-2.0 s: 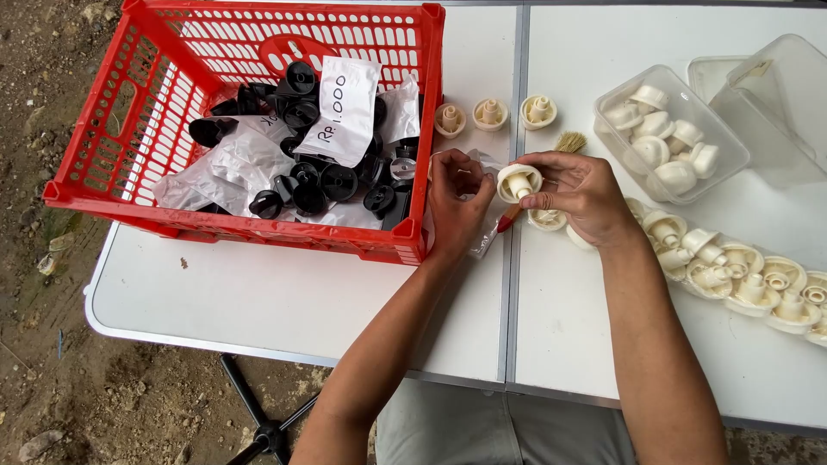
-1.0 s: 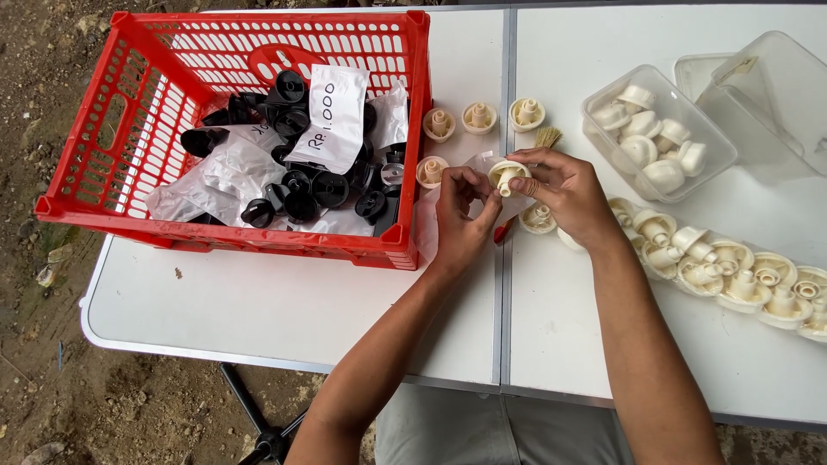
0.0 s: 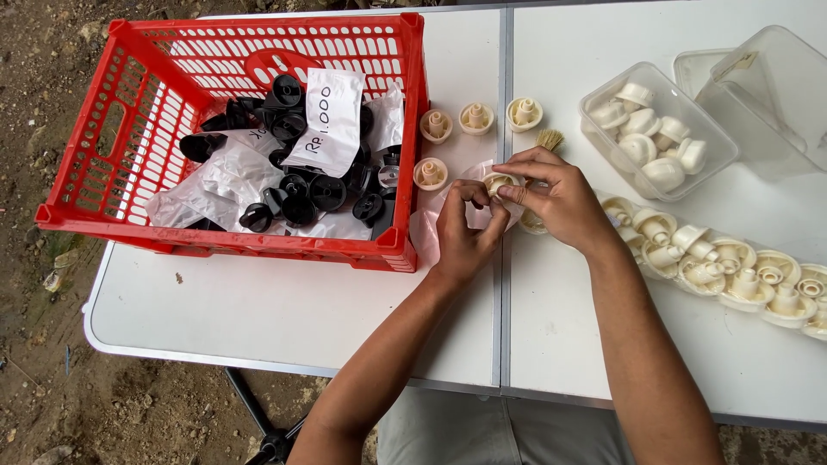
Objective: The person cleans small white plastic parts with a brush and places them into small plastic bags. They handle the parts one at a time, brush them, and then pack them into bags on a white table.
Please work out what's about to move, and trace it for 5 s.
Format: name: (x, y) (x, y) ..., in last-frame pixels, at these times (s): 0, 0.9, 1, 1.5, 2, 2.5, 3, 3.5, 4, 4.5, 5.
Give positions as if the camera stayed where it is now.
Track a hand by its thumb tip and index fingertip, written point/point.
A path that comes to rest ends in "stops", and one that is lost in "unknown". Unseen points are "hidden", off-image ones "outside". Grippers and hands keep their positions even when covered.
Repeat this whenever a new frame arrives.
white plastic knob: (500, 187) (502, 189) (505, 189) (512, 189) (509, 185) (503, 197) (507, 200) (498, 222) (521, 200) (511, 194) (500, 192)
small clear and white plastic bag: (463, 194) (495, 247) (497, 247) (503, 244) (503, 243) (501, 251) (512, 258) (489, 261) (514, 218) (511, 210) (506, 205)
left hand: (491, 197)/(483, 206) (516, 207)/(491, 155) (519, 207)/(490, 153) (526, 212)/(486, 161) (523, 208)/(476, 157) (507, 200)/(480, 155) (488, 178)/(467, 156) (483, 172)/(474, 156) (514, 191)/(505, 165) (518, 196)/(505, 167) (501, 177)/(481, 160)
right hand: (500, 188)/(498, 169) (508, 209)/(510, 169) (506, 201)/(509, 167) (517, 190)/(516, 167) (513, 194)/(512, 166) (514, 199)/(517, 187) (517, 190)/(524, 183) (509, 206)/(507, 206) (531, 178)/(528, 165) (534, 163)/(538, 149) (504, 228)/(537, 148)

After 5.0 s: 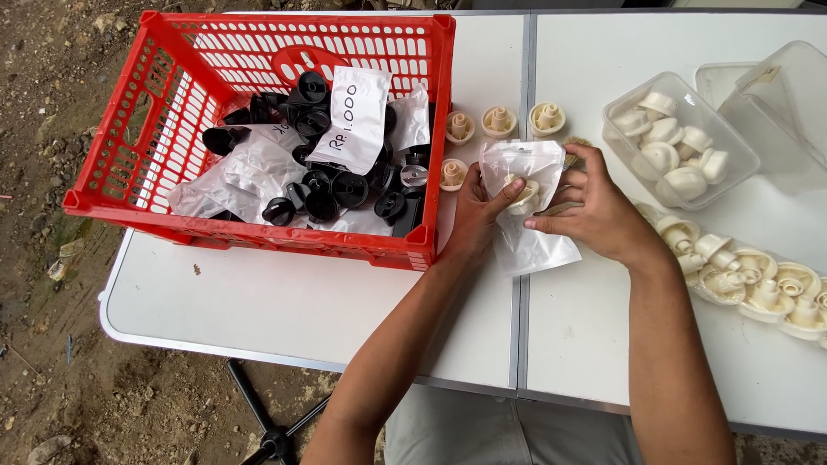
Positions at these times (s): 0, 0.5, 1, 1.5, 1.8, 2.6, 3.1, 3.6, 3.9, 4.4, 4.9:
white plastic knob: (522, 195) (520, 194) (525, 193) (526, 202) (528, 207) (536, 190) (532, 195) (533, 203) (535, 204) (532, 194) (530, 211)
small clear and white plastic bag: (527, 208) (529, 205) (536, 207) (533, 205) (532, 206) (543, 193) (543, 200) (539, 198) (538, 194) (544, 193) (543, 209)
left hand: (524, 179)/(504, 162) (537, 202)/(507, 163) (551, 203)/(519, 159) (547, 203)/(514, 158) (530, 186)/(505, 161) (542, 204)/(529, 168) (538, 203)/(516, 168) (543, 202)/(514, 165) (542, 197)/(513, 166) (547, 205)/(537, 186) (541, 222)/(543, 207)
right hand: (526, 230)/(561, 152) (550, 205)/(561, 162) (559, 190)/(571, 161) (537, 194)/(552, 161) (543, 190)/(550, 168) (557, 174)/(573, 158) (554, 178)/(571, 161) (539, 192)/(549, 169) (535, 212)/(543, 180) (564, 170)/(583, 146) (572, 193)/(568, 167)

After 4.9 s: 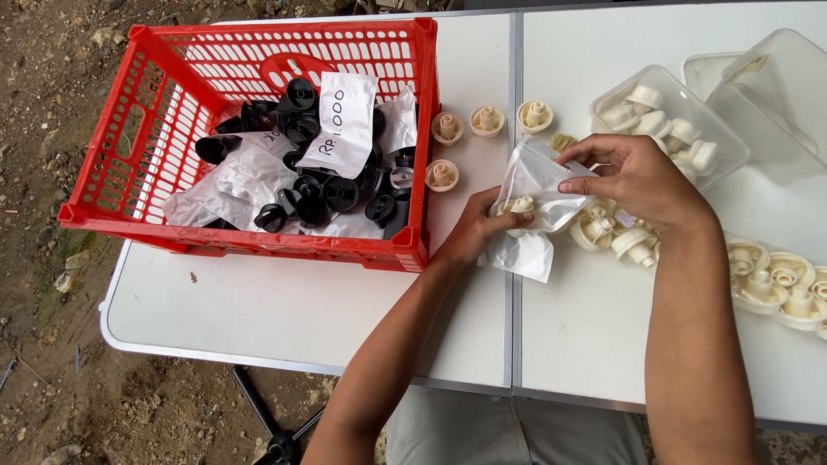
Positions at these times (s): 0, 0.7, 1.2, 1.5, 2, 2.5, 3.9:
white plastic knob: (518, 209) (516, 215) (515, 220) (513, 222) (506, 229) (521, 222) (505, 189)
small clear and white plastic bag: (531, 207) (519, 192) (520, 197) (529, 211) (526, 218) (539, 223) (530, 188)
left hand: (530, 220)/(532, 205) (538, 196)/(525, 169) (518, 190)/(526, 178) (508, 197)/(518, 193) (511, 194)/(535, 199) (535, 181)/(546, 186) (458, 170)/(458, 165)
right hand: (559, 190)/(555, 164) (538, 198)/(535, 172) (538, 205)/(539, 177) (538, 178)/(534, 170) (555, 202)/(536, 213) (557, 194)/(580, 210) (571, 195)/(547, 185)

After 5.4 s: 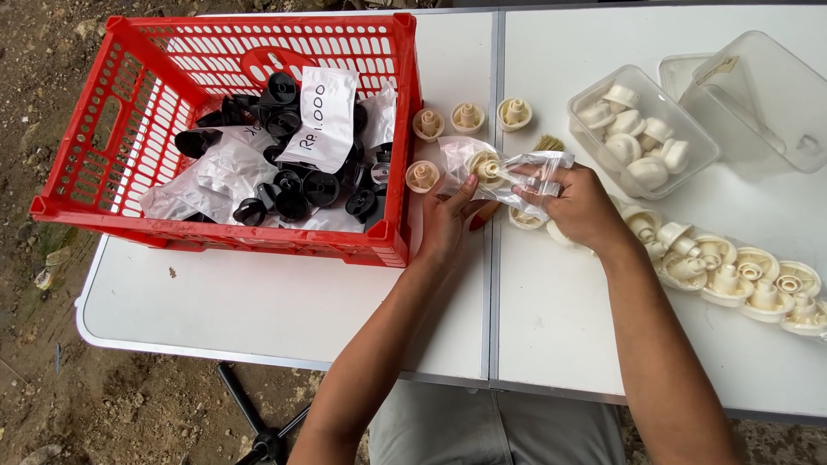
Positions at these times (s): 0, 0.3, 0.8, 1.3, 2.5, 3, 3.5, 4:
white plastic knob: (487, 169) (485, 170) (488, 163) (460, 169) (467, 173) (469, 174) (465, 175) (451, 174)
small clear and white plastic bag: (507, 174) (504, 175) (505, 167) (486, 177) (490, 178) (488, 175) (489, 176) (479, 177)
left hand: (478, 175)/(473, 163) (473, 174)/(462, 165) (426, 158)/(442, 150) (483, 180)/(475, 165) (453, 164)/(464, 160) (464, 167)/(467, 153) (469, 168)/(462, 159) (481, 177)/(463, 163)
right hand: (515, 193)/(513, 173) (518, 192)/(510, 183) (526, 185)/(510, 166) (503, 196)/(491, 177) (509, 193)/(489, 191) (509, 188)/(499, 176) (512, 193)/(487, 176) (507, 193)/(489, 183)

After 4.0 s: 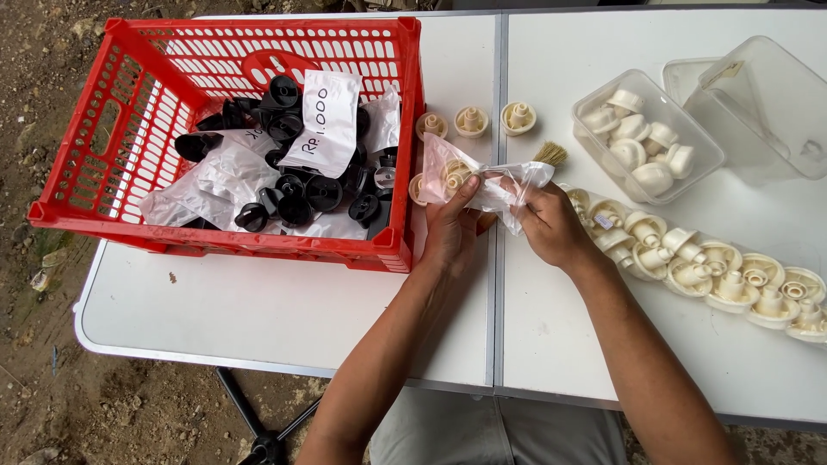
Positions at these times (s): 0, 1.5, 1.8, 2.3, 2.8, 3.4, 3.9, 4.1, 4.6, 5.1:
white plastic knob: (456, 177) (455, 159) (466, 152) (489, 182) hidden hidden hidden hidden hidden hidden
small clear and white plastic bag: (485, 181) (494, 174) (500, 172) (535, 184) (520, 220) (500, 219) (489, 241) stops
white plastic knob: (518, 119) (518, 119) (518, 119) (518, 119) (518, 119) (516, 120) (466, 175) (453, 176) stops
wooden paintbrush with red tip: (549, 156) (549, 156) (549, 156) (549, 156) (549, 156) (549, 156) (549, 156) (549, 156) (506, 170) (527, 136)
left hand: (487, 180)/(467, 165) (455, 164)/(449, 157) (473, 176)/(451, 155) (485, 178)/(456, 158) (494, 197)/(494, 195) (463, 208)/(487, 196) (481, 199)/(457, 145) (479, 180)/(441, 143) (480, 187)/(446, 157) (480, 188)/(454, 159)
right hand: (513, 197)/(494, 187) (517, 197)/(510, 177) (526, 211)/(525, 169) (576, 191)/(560, 163) (543, 201)/(531, 189) (509, 154)/(513, 110) (455, 202)/(465, 146) (537, 165)/(505, 130) (520, 178)/(514, 171) (520, 135)/(514, 126)

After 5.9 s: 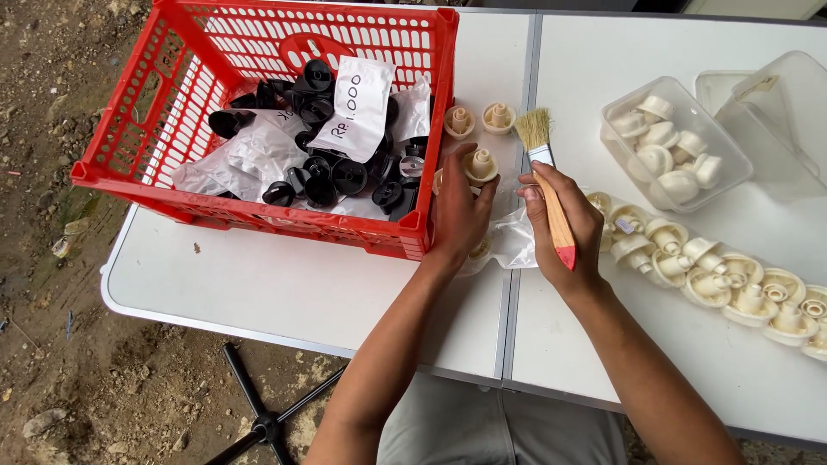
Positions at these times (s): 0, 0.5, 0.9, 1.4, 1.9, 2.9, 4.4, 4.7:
white plastic knob: (481, 164) (488, 169) (480, 165) (485, 165) (491, 163) (504, 162) (497, 196) (500, 198)
wooden paintbrush with red tip: (549, 189) (523, 216) (549, 214) (582, 225) (580, 238) (623, 197) (635, 219) (625, 229)
left hand: (496, 177)/(472, 143) (496, 187)/(484, 147) (495, 179)/(469, 133) (491, 179)/(478, 137) (492, 179)/(481, 133) (487, 172)/(493, 140) (479, 158)/(494, 180) (500, 171)/(501, 189)
right hand: (531, 194)/(532, 168) (529, 197)/(537, 168) (539, 191)/(540, 166) (551, 195)/(545, 172) (538, 210)/(532, 195) (579, 171)/(559, 167) (555, 206)/(552, 198) (554, 220)/(552, 229)

